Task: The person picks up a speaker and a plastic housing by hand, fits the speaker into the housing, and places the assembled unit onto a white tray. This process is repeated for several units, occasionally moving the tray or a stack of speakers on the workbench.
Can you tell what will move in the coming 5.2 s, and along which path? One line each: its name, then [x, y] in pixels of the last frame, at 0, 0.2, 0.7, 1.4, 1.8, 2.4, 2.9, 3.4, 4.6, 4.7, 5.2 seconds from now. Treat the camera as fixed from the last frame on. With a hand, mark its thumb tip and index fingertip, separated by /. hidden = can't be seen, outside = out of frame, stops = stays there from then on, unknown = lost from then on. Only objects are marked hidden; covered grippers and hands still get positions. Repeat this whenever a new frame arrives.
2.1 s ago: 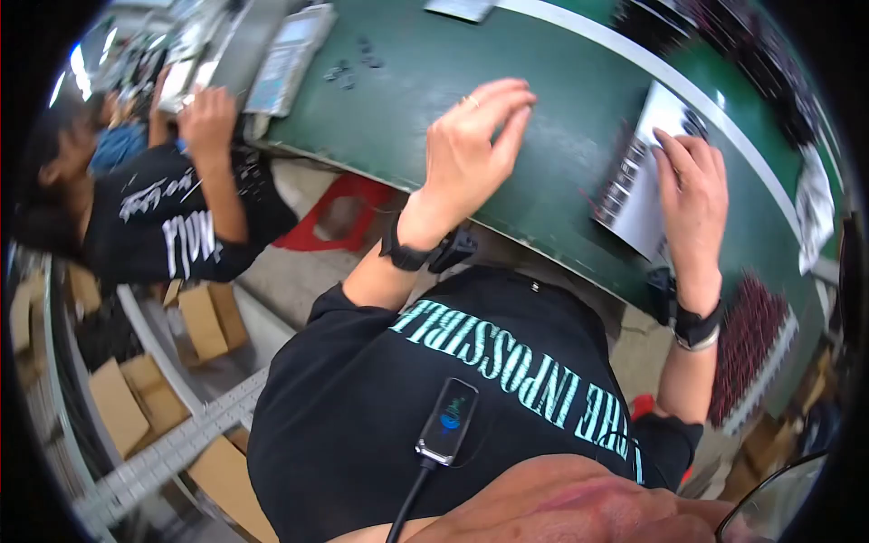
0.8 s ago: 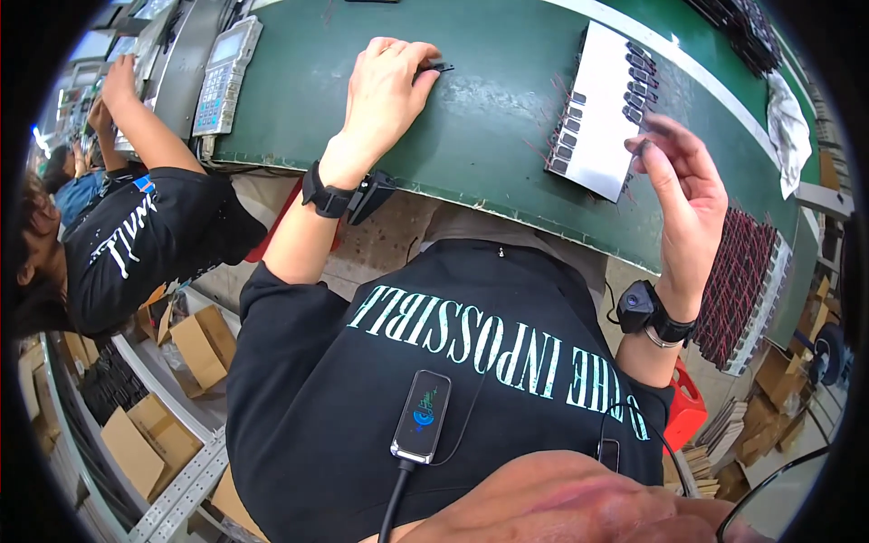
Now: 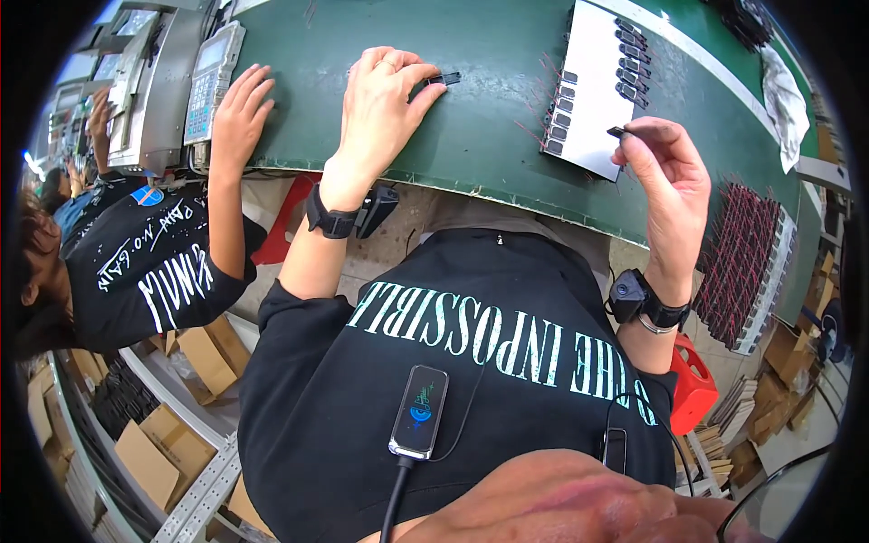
small black wired speaker: [616, 132] [567, 120] [578, 119] [476, 93] [476, 96] [474, 138] [501, 72] hidden hidden hidden hidden
small black wired speaker: [569, 77] [569, 77] [569, 77] [569, 77] [569, 77] [569, 77] [569, 77] [612, 103] [530, 53] [537, 76] [479, 88]
black plastic housing: [445, 79] [427, 98] [428, 86] [470, 93] [472, 96] [471, 138] [502, 72] hidden hidden hidden hidden
black plastic housing: hidden hidden hidden [303, 111] [303, 111] [303, 111] [303, 111] [303, 111] [384, 80] [410, 81] [471, 89]
left hand: [436, 89]/[427, 73] [427, 94]/[420, 84] [417, 87]/[416, 69] [467, 111]/[468, 74] [472, 113]/[467, 72] [460, 143]/[454, 94] [420, 130]/[421, 96] [410, 74]/[401, 69] [382, 99]/[375, 83] [407, 98]/[402, 76] [466, 108]/[464, 73]
right hand: [630, 142]/[628, 128] [581, 123]/[579, 108] [595, 128]/[594, 112] [491, 100]/[486, 88] [496, 98]/[487, 81] [491, 146]/[490, 132] [521, 75]/[519, 63] [623, 105]/[622, 91] [540, 73]/[536, 49] [539, 83]/[534, 64] [501, 92]/[494, 79]

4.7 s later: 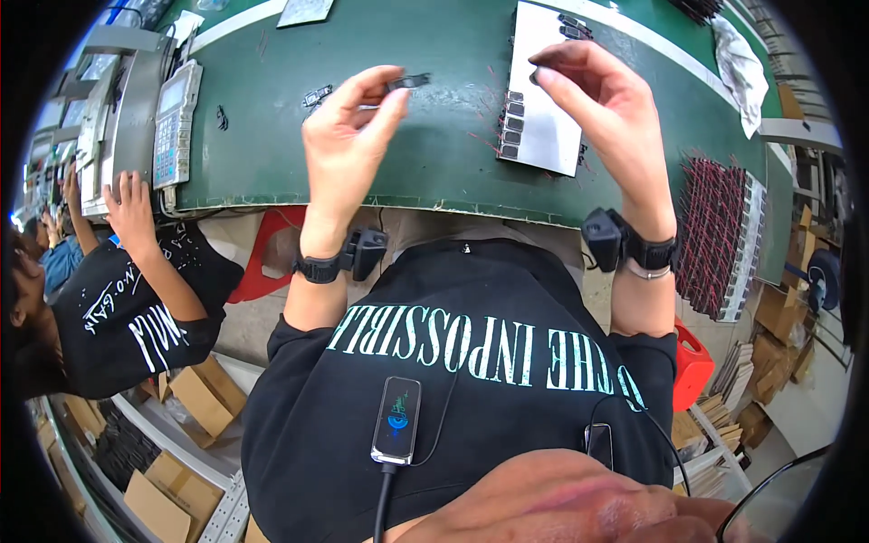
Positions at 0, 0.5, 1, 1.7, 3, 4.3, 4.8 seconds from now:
small black wired speaker: [536, 76] [478, 88] [482, 94] [492, 97] hidden hidden hidden
small black wired speaker: [516, 96] [516, 96] [516, 96] [516, 96] [464, 65] [488, 88] [477, 99]
black plastic housing: [409, 81] [470, 90] [478, 94] [491, 97] hidden hidden hidden
black plastic housing: [318, 95] [318, 95] [318, 95] [318, 95] [273, 102] [469, 93] [473, 100]
left hand: [406, 99]/[401, 77] [465, 109]/[463, 74] [474, 109]/[476, 77] [488, 111]/[487, 83] [267, 114]/[260, 108] [469, 108]/[477, 72] [473, 115]/[480, 77]
right hand: [538, 83]/[532, 64] [500, 93]/[493, 79] [500, 94]/[496, 89] [495, 102]/[494, 77] [479, 69]/[472, 53] [504, 93]/[499, 74] [494, 99]/[495, 90]

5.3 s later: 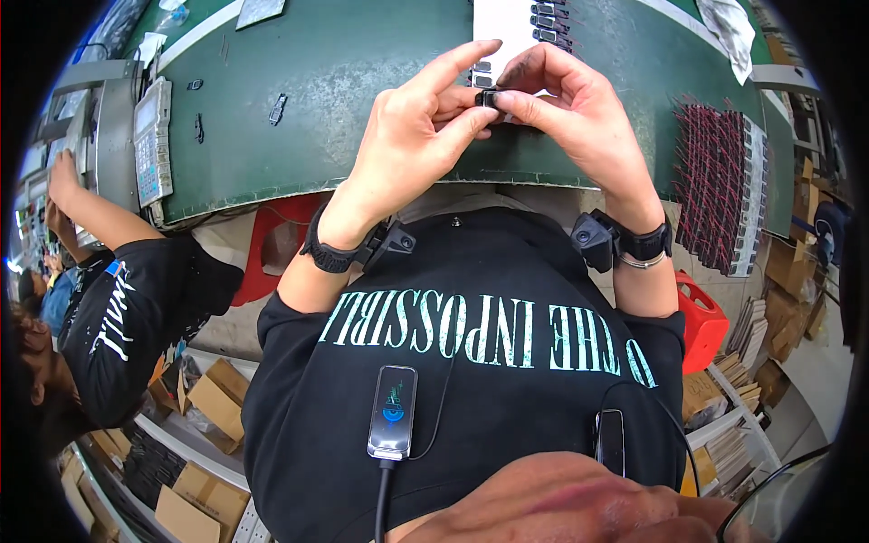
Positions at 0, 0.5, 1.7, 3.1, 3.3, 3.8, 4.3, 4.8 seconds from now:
small black wired speaker: [487, 98] [493, 117] hidden hidden hidden hidden hidden [530, 68]
small black wired speaker: hidden hidden [462, 72] [473, 79] [473, 86] [482, 97] [471, 95] outside
black plastic housing: [485, 98] [492, 117] hidden hidden hidden hidden hidden [534, 69]
black plastic housing: [277, 109] [277, 109] [262, 114] [465, 77] [466, 83] [480, 97] [465, 94] outside
left hand: [485, 112]/[487, 48] [486, 128]/[506, 54] [277, 120]/[265, 111] [471, 100]/[474, 59] [471, 104]/[477, 67] [482, 115]/[490, 62] [467, 117]/[474, 72] [241, 80]/[205, 67]
right hand: [505, 99]/[500, 82] [511, 128]/[503, 99] [481, 68]/[464, 47] [494, 83]/[489, 72] [495, 82]/[490, 73] [496, 100]/[494, 89] [496, 111]/[493, 100] outside

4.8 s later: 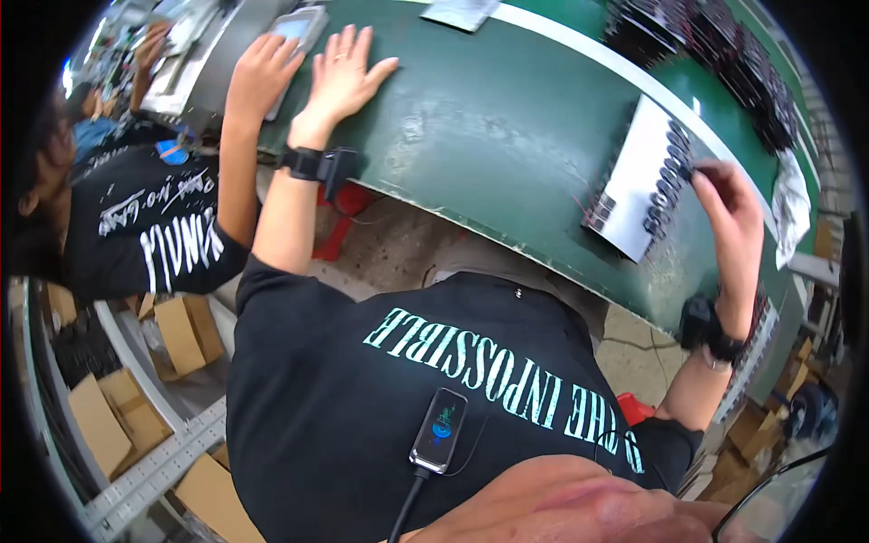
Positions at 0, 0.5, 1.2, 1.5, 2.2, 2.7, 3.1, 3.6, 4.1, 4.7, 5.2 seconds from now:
small black wired speaker: [687, 172] [642, 92] [640, 83] stops
small black wired speaker: [607, 202] [607, 202] [607, 202] [593, 175] [626, 181] [592, 168] [583, 184] [577, 184] [580, 187] [612, 101] [634, 94]
black plastic housing: [687, 172] [643, 92] [641, 84] stops
black plastic housing: hidden hidden [480, 88] [469, 98] [576, 154] [578, 163] [575, 180] [573, 181] [576, 185] [612, 101] [635, 96]
left hand: [392, 65]/[366, 29] [500, 144]/[471, 87] [487, 124]/[480, 103] [476, 109]/[466, 92] [562, 162]/[576, 138] [583, 182]/[593, 151] [579, 198]/[589, 169] [580, 201]/[590, 172] [587, 206]/[605, 165] [563, 170]/[578, 121] [480, 135]/[493, 121]
right hand: [697, 177]/[694, 170] [652, 92]/[656, 89] [609, 162]/[611, 150] [604, 179]/[610, 171] [630, 186]/[628, 175] [615, 189]/[613, 174] [607, 197]/[603, 188] [605, 196]/[604, 187] [601, 199]/[602, 187] [631, 108]/[634, 97] [625, 137]/[627, 122]

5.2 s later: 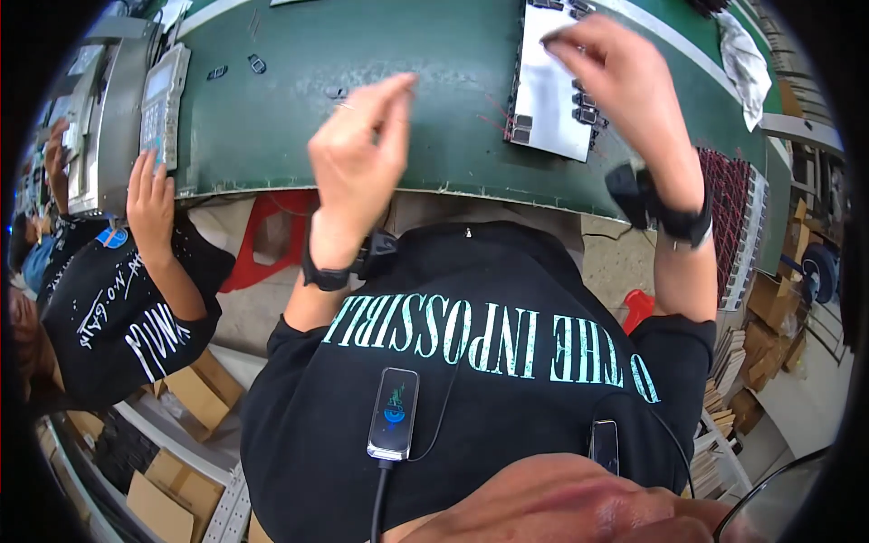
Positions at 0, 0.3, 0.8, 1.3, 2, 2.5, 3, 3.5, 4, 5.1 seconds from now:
small black wired speaker: [523, 122] [546, 104] [559, 101] [580, 120] [559, 93] [554, 99] [543, 98] [584, 97] [593, 103] [545, 92]
black plastic housing: [337, 94] [337, 94] [395, 82] [492, 70] [554, 97] [561, 103] [538, 92] [519, 83] [517, 86] [545, 91]
left hand: [401, 102]/[409, 83] [346, 87]/[345, 72] [389, 91]/[387, 81] [474, 73]/[475, 64] [545, 112]/[549, 84] [547, 108]/[560, 85] [529, 90]/[541, 75] [483, 79]/[485, 62] [506, 82]/[513, 71] [538, 105]/[535, 78]
right hand: [562, 55]/[560, 38] [553, 112]/[551, 96] [565, 114]/[560, 96] [604, 128]/[595, 113] [586, 106]/[582, 96] [580, 107]/[577, 97] [568, 106]/[563, 94] [606, 112]/[602, 98] [614, 117]/[613, 103] [578, 104]/[571, 91]

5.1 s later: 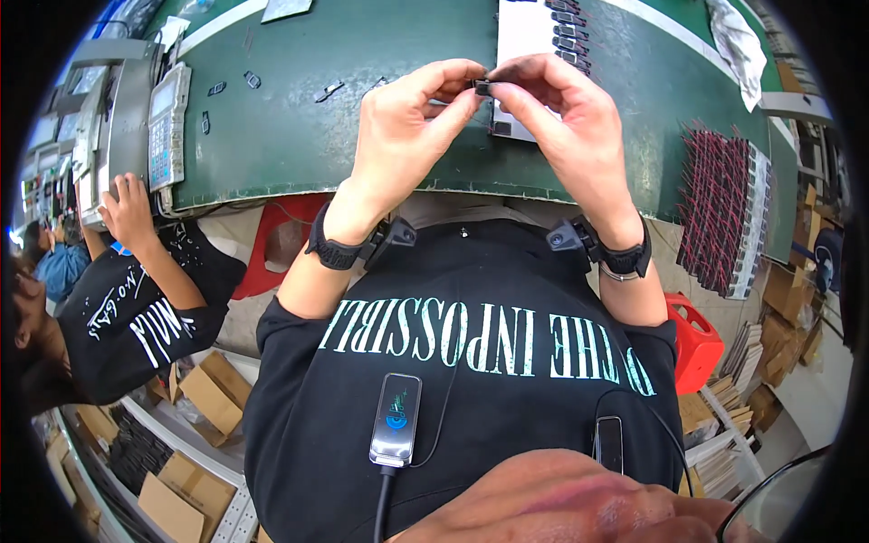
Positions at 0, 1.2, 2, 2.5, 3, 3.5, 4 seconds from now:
small black wired speaker: [483, 88] [514, 106] [496, 113] [495, 95] [482, 97] [518, 12] [537, 10]
black plastic housing: [477, 87] [512, 107] [495, 113] [493, 95] [481, 97] [520, 12] [541, 11]
left hand: [473, 102]/[470, 76] [506, 113]/[508, 80] [487, 107]/[489, 100] [473, 96]/[477, 84] [462, 79]/[454, 80] [436, 93]/[429, 114] [405, 151]/[388, 155]
right hand: [505, 93]/[499, 82] [528, 110]/[523, 82] [509, 120]/[503, 39] [509, 101]/[503, 53] [505, 90]/[493, 57] [525, 6]/outside [529, 131]/[524, 111]

